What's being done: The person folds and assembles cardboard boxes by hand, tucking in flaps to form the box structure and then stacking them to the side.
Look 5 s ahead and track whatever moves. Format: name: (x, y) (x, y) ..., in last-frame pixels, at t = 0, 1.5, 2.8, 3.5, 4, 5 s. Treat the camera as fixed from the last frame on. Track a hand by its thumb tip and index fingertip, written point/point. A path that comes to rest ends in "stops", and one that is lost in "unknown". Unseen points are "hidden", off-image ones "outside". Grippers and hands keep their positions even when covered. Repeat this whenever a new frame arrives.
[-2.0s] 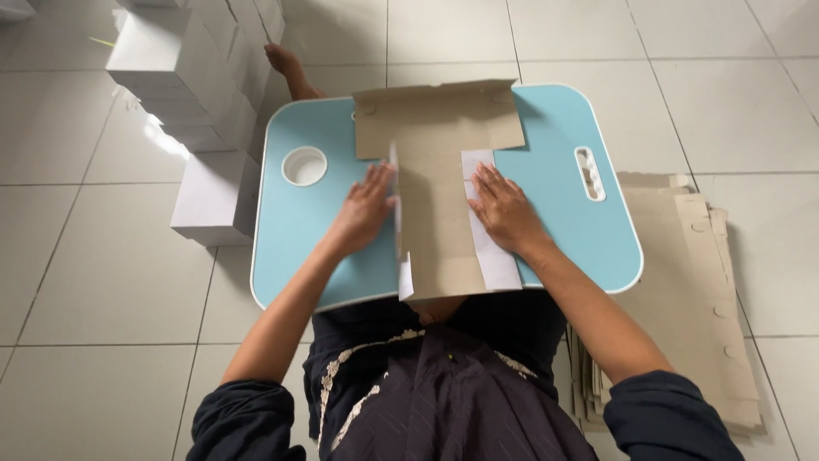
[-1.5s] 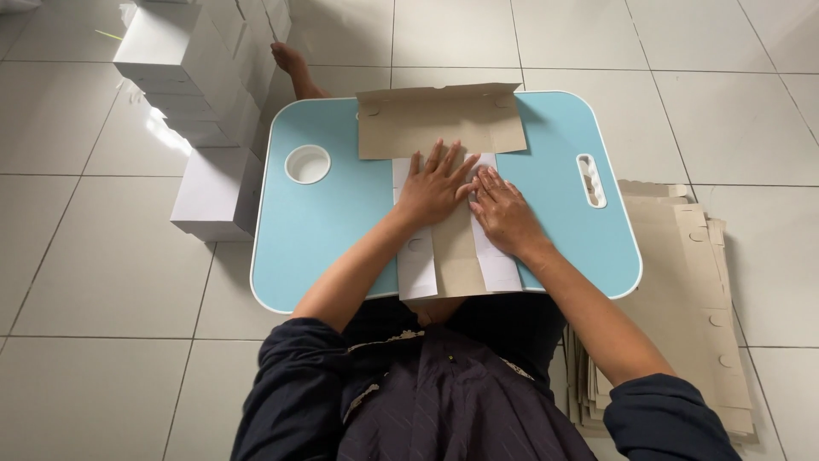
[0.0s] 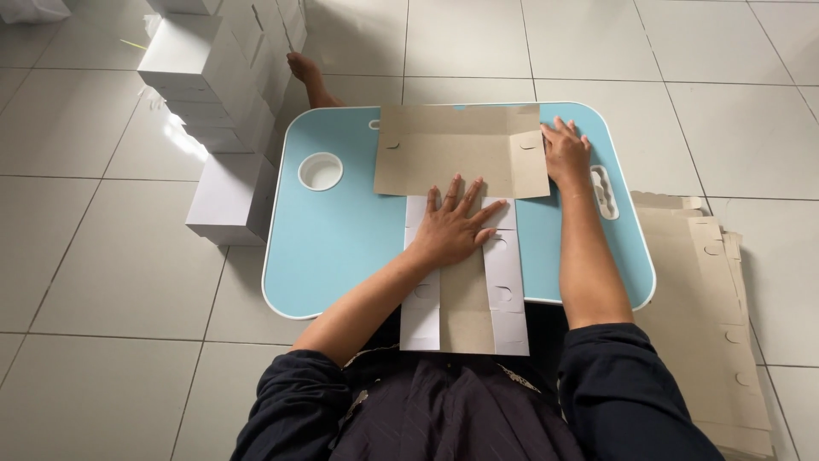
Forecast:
left hand: (495, 229)/(503, 203) (384, 116)/(373, 117) (376, 127)/(376, 131) (411, 115)/(422, 108) (422, 134)/(421, 117) (411, 174)/(417, 153)
right hand: (545, 137)/(540, 125) (475, 145)/(493, 126) (474, 144)/(490, 125) (473, 141)/(489, 123) (475, 142)/(488, 122) (467, 139)/(488, 119)

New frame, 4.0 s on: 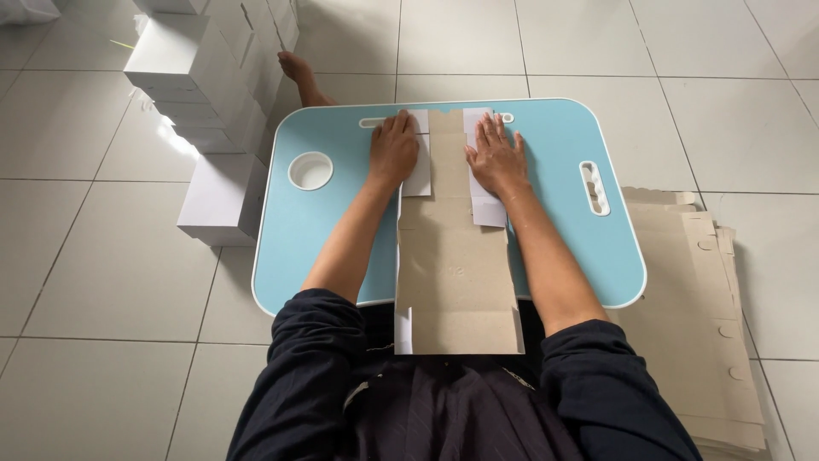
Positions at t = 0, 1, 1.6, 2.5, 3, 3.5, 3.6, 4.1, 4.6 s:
white and brown cardboard box: (453, 227) (452, 224) (451, 225) (454, 225) (452, 222) (448, 199) stops
left hand: (411, 137)/(410, 120) (399, 178)/(406, 157) (405, 196)/(405, 169) (406, 195)/(405, 167) (404, 194)/(404, 167) (400, 213)/(400, 187) (402, 215)/(401, 188) (419, 259)/(415, 228) (432, 277)/(418, 238)
right hand: (464, 145)/(478, 124) (456, 143)/(478, 121) (458, 141)/(477, 123) (517, 191)/(494, 176) (510, 233)/(495, 210) (503, 211)/(492, 187) (501, 206)/(491, 183) (498, 202)/(489, 181) (500, 219)/(490, 201)

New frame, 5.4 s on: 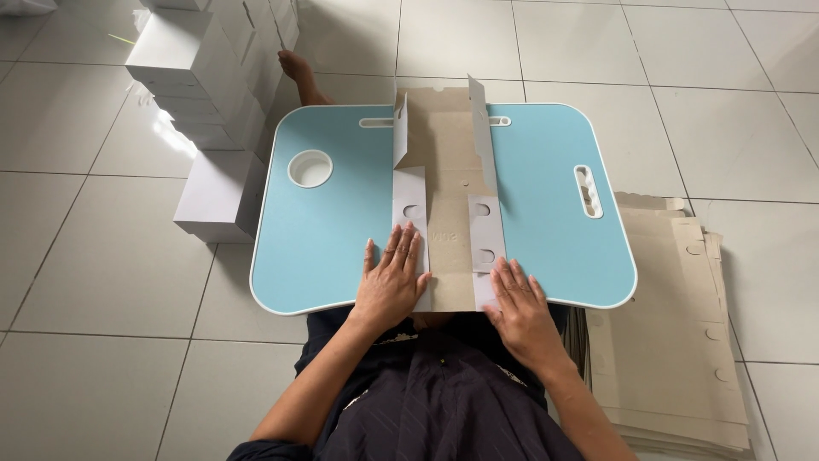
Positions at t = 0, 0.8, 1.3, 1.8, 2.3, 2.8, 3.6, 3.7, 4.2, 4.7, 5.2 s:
white and brown cardboard box: (447, 197) (440, 198) (434, 194) (439, 187) (436, 177) (419, 173) (412, 172) (412, 172) (426, 173) (450, 181) (460, 177)
left hand: (431, 274)/(418, 236) (431, 319)/(417, 277) (419, 278)/(411, 262) (385, 253)/(377, 263) (395, 237)/(398, 230) (448, 257)/(448, 242) (446, 256)/(447, 240) (448, 255)/(450, 240) (444, 257)/(458, 245) (413, 250)/(412, 226) (418, 252)/(415, 224)
right hand: (484, 307)/(489, 273) (478, 307)/(480, 280) (472, 290)/(467, 270) (494, 242)/(516, 252) (493, 218)/(509, 246) (473, 236)/(472, 230) (460, 238)/(473, 221) (461, 236)/(468, 230) (487, 233)/(482, 230) (426, 283)/(432, 260) (444, 266)/(447, 251)

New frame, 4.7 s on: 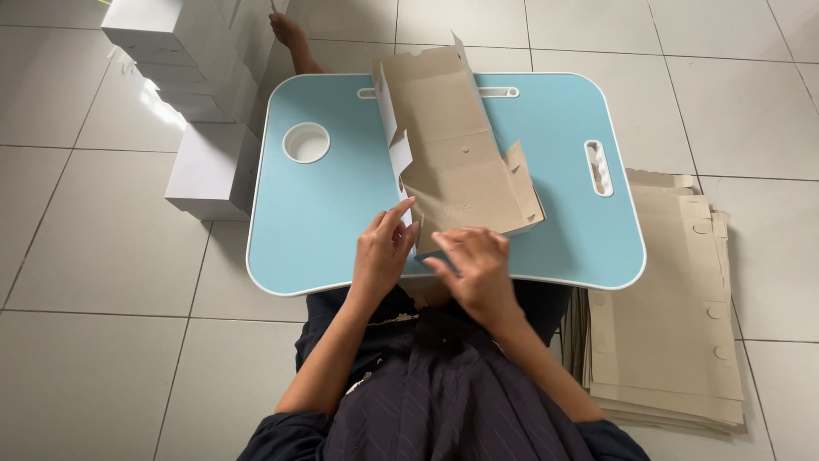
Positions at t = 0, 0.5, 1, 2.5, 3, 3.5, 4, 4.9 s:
white and brown cardboard box: (453, 154) (464, 149) (466, 148) (443, 139) stops
left hand: (414, 226)/(413, 201) (418, 229)/(416, 200) (431, 224)/(425, 194) (477, 116)/(483, 105) (480, 145)/(493, 122) (473, 140)/(491, 125) (477, 143)/(489, 122) (477, 151)/(489, 131)
right hand: (427, 261)/(433, 237) (446, 244)/(449, 228) (453, 238)/(452, 225) (515, 127)/(511, 142) (510, 126)/(507, 139) (510, 125)/(508, 139) (504, 130)/(505, 142) (496, 144)/(497, 148)

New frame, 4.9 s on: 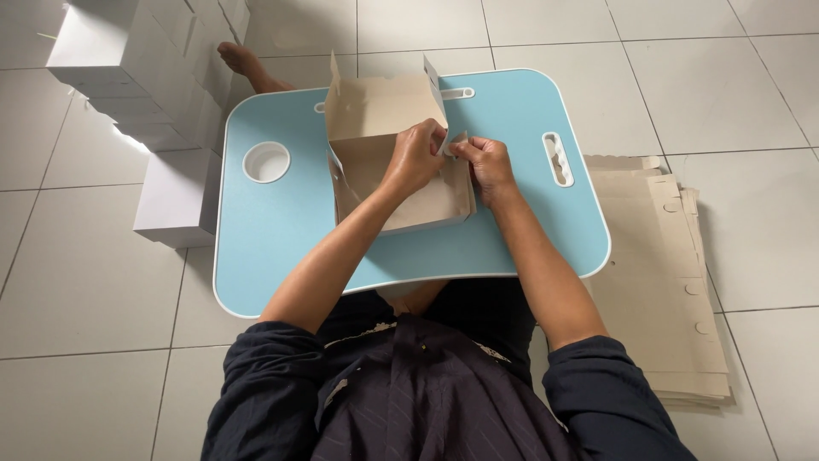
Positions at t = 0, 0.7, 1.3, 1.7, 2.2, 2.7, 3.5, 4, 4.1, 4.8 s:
white and brown cardboard box: (395, 151) (395, 152) (395, 151) (407, 148) (417, 142) (417, 143) (409, 143) (411, 144) (411, 146) (407, 130)
left hand: (434, 159)/(443, 138) (447, 162)/(449, 141) (315, 145)/(312, 133) (347, 165)/(340, 146) (353, 159)/(348, 144) (359, 160)/(351, 145) (344, 143)/(319, 127) (343, 157)/(346, 109) (359, 152)/(353, 113) (355, 128)/(353, 116)
right hand: (453, 149)/(455, 154) (454, 134)/(452, 140) (452, 143)/(458, 133) (414, 132)/(411, 117) (376, 156)/(368, 148) (376, 162)/(370, 147) (445, 103)/(432, 88) (456, 117)/(456, 91) (453, 119)/(443, 108) (446, 133)/(462, 108)

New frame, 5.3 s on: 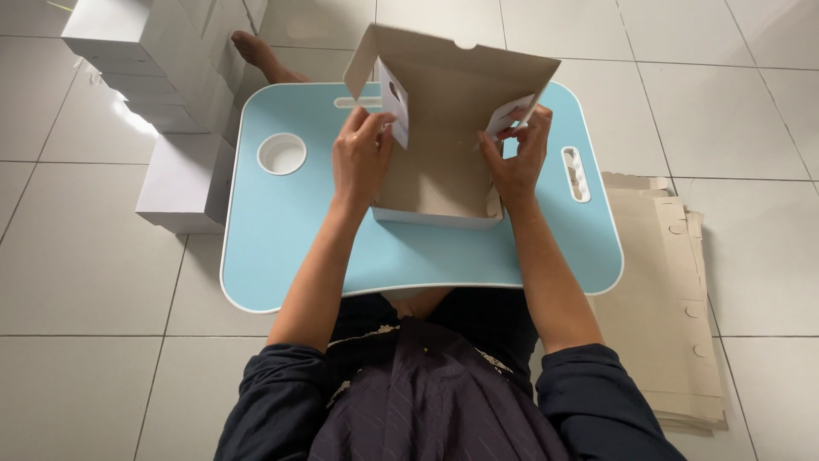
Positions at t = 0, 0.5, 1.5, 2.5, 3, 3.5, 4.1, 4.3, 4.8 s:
white and brown cardboard box: (444, 131) (433, 148) (401, 135) (397, 134) (398, 136) (408, 134) (456, 139) stops
left hand: (385, 128)/(392, 122) (551, 138)/(517, 100) (472, 126)/(484, 109) (456, 130)/(468, 122) (457, 135)/(472, 126) (463, 156)/(488, 124) (408, 134)/(380, 120) (427, 144)/(393, 129) (430, 158)/(425, 144)
right hand: (481, 128)/(513, 112) (483, 131)/(501, 122) (466, 134)/(480, 116) (486, 137)/(474, 129) (485, 139)/(484, 135) (473, 137)/(497, 123) (528, 113)/(532, 115) (516, 125)/(520, 139) (447, 106)/(460, 128)

